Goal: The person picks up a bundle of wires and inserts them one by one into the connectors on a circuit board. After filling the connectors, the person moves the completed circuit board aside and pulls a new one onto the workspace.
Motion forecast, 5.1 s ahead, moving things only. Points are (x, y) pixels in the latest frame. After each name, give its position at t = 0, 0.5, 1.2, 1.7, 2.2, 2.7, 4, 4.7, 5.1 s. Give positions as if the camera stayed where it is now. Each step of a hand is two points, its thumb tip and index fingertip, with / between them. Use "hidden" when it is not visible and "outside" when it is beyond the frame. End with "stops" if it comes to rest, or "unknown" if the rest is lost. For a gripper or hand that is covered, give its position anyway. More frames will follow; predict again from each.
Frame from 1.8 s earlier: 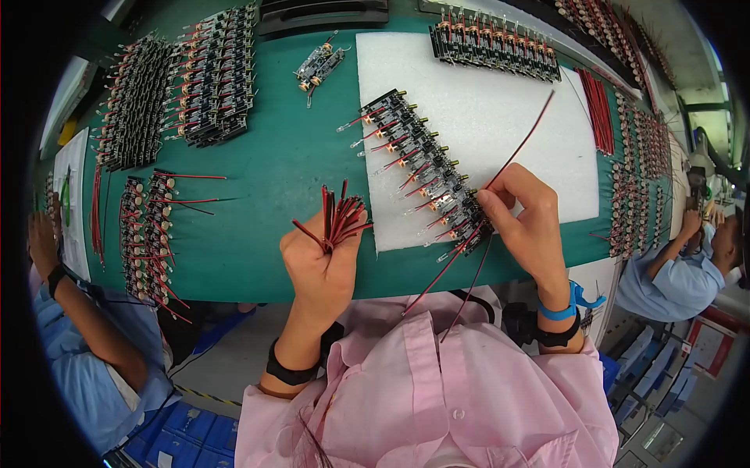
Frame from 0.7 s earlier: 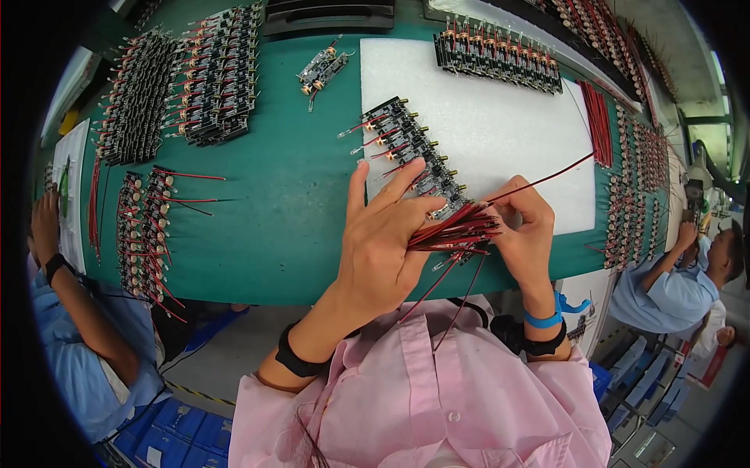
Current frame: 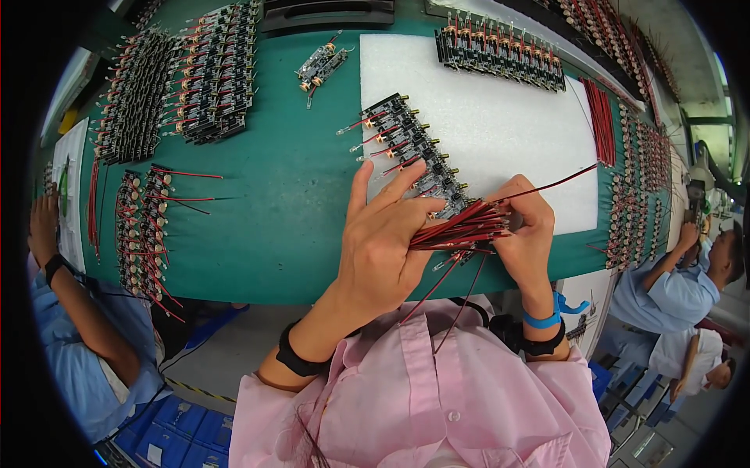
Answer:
bundle of red and black wires: (452, 230) (448, 228) (325, 131) (353, 121) (388, 140) (408, 159) (408, 173) (329, 221) (333, 227)
red and black wire: (546, 186) (528, 204) (423, 275) stops
red and black wire: hidden hidden hidden (405, 61) (508, 85) (515, 105) (506, 133) (516, 131) (522, 139)
left hand: (435, 228)/(438, 217) (435, 227)/(437, 210) (322, 121)/(359, 162) (381, 101)/(428, 112) (429, 178)/(426, 180) (434, 191)/(433, 190) (416, 200)/(414, 208) (365, 224)/(365, 236) (361, 226)/(365, 236)
right hand: (486, 220)/(491, 206) (483, 215)/(488, 212) (505, 191)/(504, 191) (453, 157)/(450, 163) (457, 155)/(455, 161) (451, 182)/(451, 183) (445, 208)/(447, 209) (472, 185)/(481, 188) (475, 192)/(482, 196)

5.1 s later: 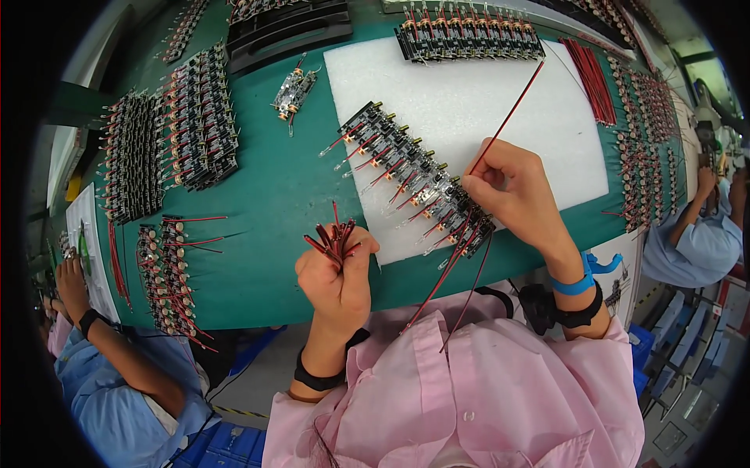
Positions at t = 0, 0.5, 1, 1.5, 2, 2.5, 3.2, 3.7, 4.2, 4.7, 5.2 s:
bundle of red and black wires: (335, 245) (338, 243) (228, 239) (198, 6) (214, 10) (194, 14) (127, 27) (143, 114) (148, 121) (233, 279) (302, 297)
red and black wire: (507, 118) (513, 121) (537, 127) (571, 174) (580, 190) (581, 189) (571, 163) (569, 152) (578, 156) (528, 114) (515, 126)
circuit board strip: (185, 29) (185, 29) (185, 29) (185, 29) outside (194, 3) (117, 25) (80, 208) hidden hidden hidden
left hand: (361, 239)/(368, 247) (361, 237)/(365, 243) (277, 249)/(296, 266) (187, 10)/(175, 16) (210, 30)/(203, 29) (186, 41)/(181, 41) (124, 75)/(112, 75) (157, 150)/(147, 155) (161, 142)/(151, 153) (274, 244)/(292, 245) (333, 258)/(353, 255)
right hand: (470, 182)/(479, 185) (471, 181)/(477, 184) (485, 179)/(494, 181) (526, 192)/(531, 192) (526, 194)/(529, 194) (525, 194)/(529, 194) (525, 178)/(527, 182) (524, 174)/(523, 176) (528, 177)/(527, 179) (477, 164)/(477, 165) (474, 186)/(480, 186)

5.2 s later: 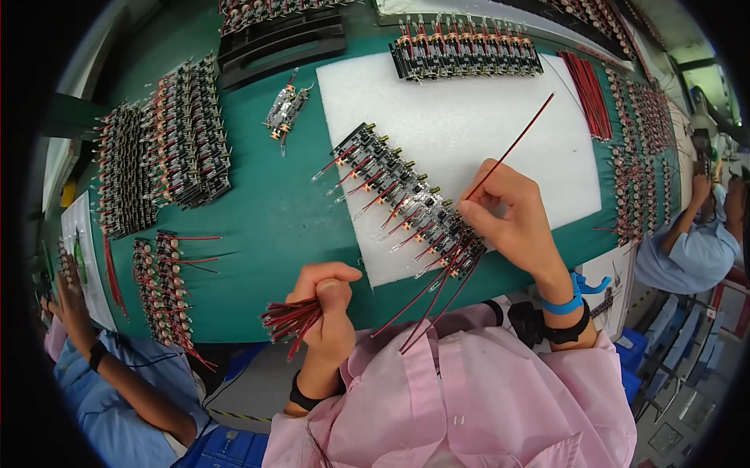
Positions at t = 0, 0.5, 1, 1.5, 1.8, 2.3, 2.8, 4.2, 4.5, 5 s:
bundle of red and black wires: (298, 318) (309, 321) (317, 319) (325, 320) (329, 320) (332, 321) (310, 305) (350, 170) (362, 174) (351, 195)
red and black wire: (511, 147) (522, 154) (526, 160) (528, 167) (515, 145) (506, 139) (469, 229) (410, 293) stops
red and black wire: hidden hidden hidden hidden hidden hidden hidden (435, 89) (422, 105) (439, 125)
left hand: (328, 282)/(347, 276) (333, 276)/(349, 275) (339, 274)/(356, 271) (345, 274)/(358, 273) (346, 273)/(360, 272) (349, 274)/(362, 272) (341, 269)/(355, 268) (399, 195)/(397, 193) (395, 203)/(391, 204) (384, 220)/(386, 214)
right hand: (468, 207)/(473, 207) (468, 206)/(476, 208) (466, 207)/(475, 206) (467, 210)/(476, 210) (470, 207)/(477, 204) (469, 207)/(476, 204) (474, 215)/(470, 206) (413, 182)/(417, 190) (409, 193)/(416, 198) (414, 221)/(421, 219)

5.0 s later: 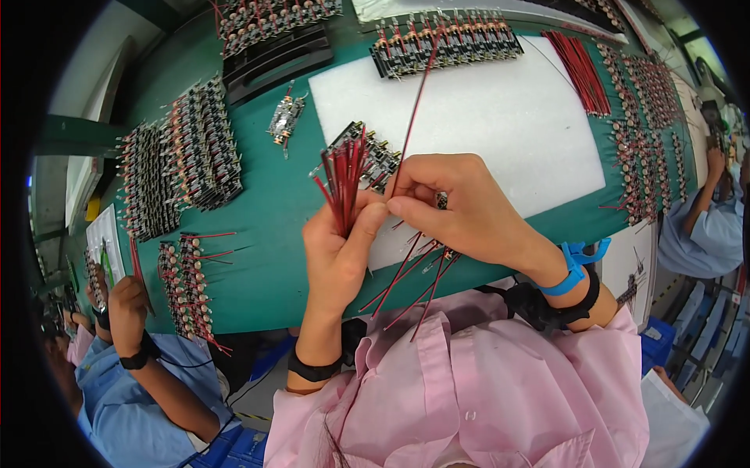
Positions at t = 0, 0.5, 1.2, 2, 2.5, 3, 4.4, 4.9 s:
bundle of red and black wires: (343, 187) (288, 265) (311, 278) (329, 277) (328, 278) (325, 279) (239, 199) (272, 162)
red and black wire: (414, 115) (463, 101) (479, 115) (483, 114) (477, 114) (481, 122) (372, 256) (372, 256)
left hand: (374, 207)/(377, 203) (323, 246)/(339, 249) (337, 246)/(348, 247) (342, 251)/(349, 248) (343, 250)/(349, 248) (342, 248)/(349, 248) (241, 182)/(297, 133) (301, 180)/(327, 175)
right hand: (400, 205)/(408, 204) (440, 169)/(448, 170) (439, 178)/(451, 179) (445, 177)/(456, 178) (447, 179)/(454, 176) (446, 178)/(449, 175) (321, 213)/(325, 203) (356, 171)/(362, 181)

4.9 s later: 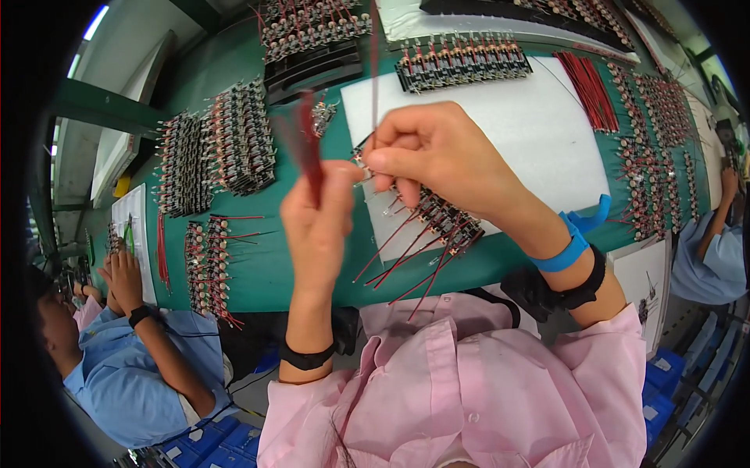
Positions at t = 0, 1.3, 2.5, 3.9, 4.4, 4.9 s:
bundle of red and black wires: (307, 152) (337, 174) (328, 238) (334, 241) stops
red and black wire: (375, 82) (396, 101) (488, 121) (491, 133) stops
left hand: (331, 169)/(353, 169) (370, 187)/(372, 189) (336, 228)/(345, 230) stops
right hand: (378, 163)/(382, 173) (381, 179)/(390, 183) (450, 171)/(458, 177) stops

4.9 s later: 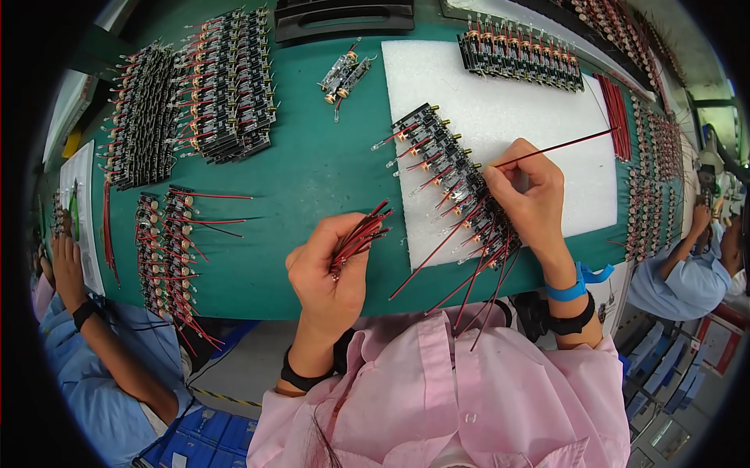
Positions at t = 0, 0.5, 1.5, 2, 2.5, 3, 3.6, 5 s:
bundle of red and black wires: (357, 240) (337, 221) (280, 168) (296, 115) (150, 169) (354, 143) (320, 154) (364, 175)
red and black wire: (555, 146) (542, 154) (449, 254) stops
red and black wire: hidden hidden hidden (340, 68) (420, 31) (407, 28) (430, 64) (434, 83)
right hand: (493, 172)/(498, 175) (492, 174)/(498, 173) (502, 151)/(500, 148) (404, 145)/(415, 156) (437, 132)/(435, 140) (418, 147)/(418, 150) (409, 177)/(424, 186) (426, 201)/(438, 200)

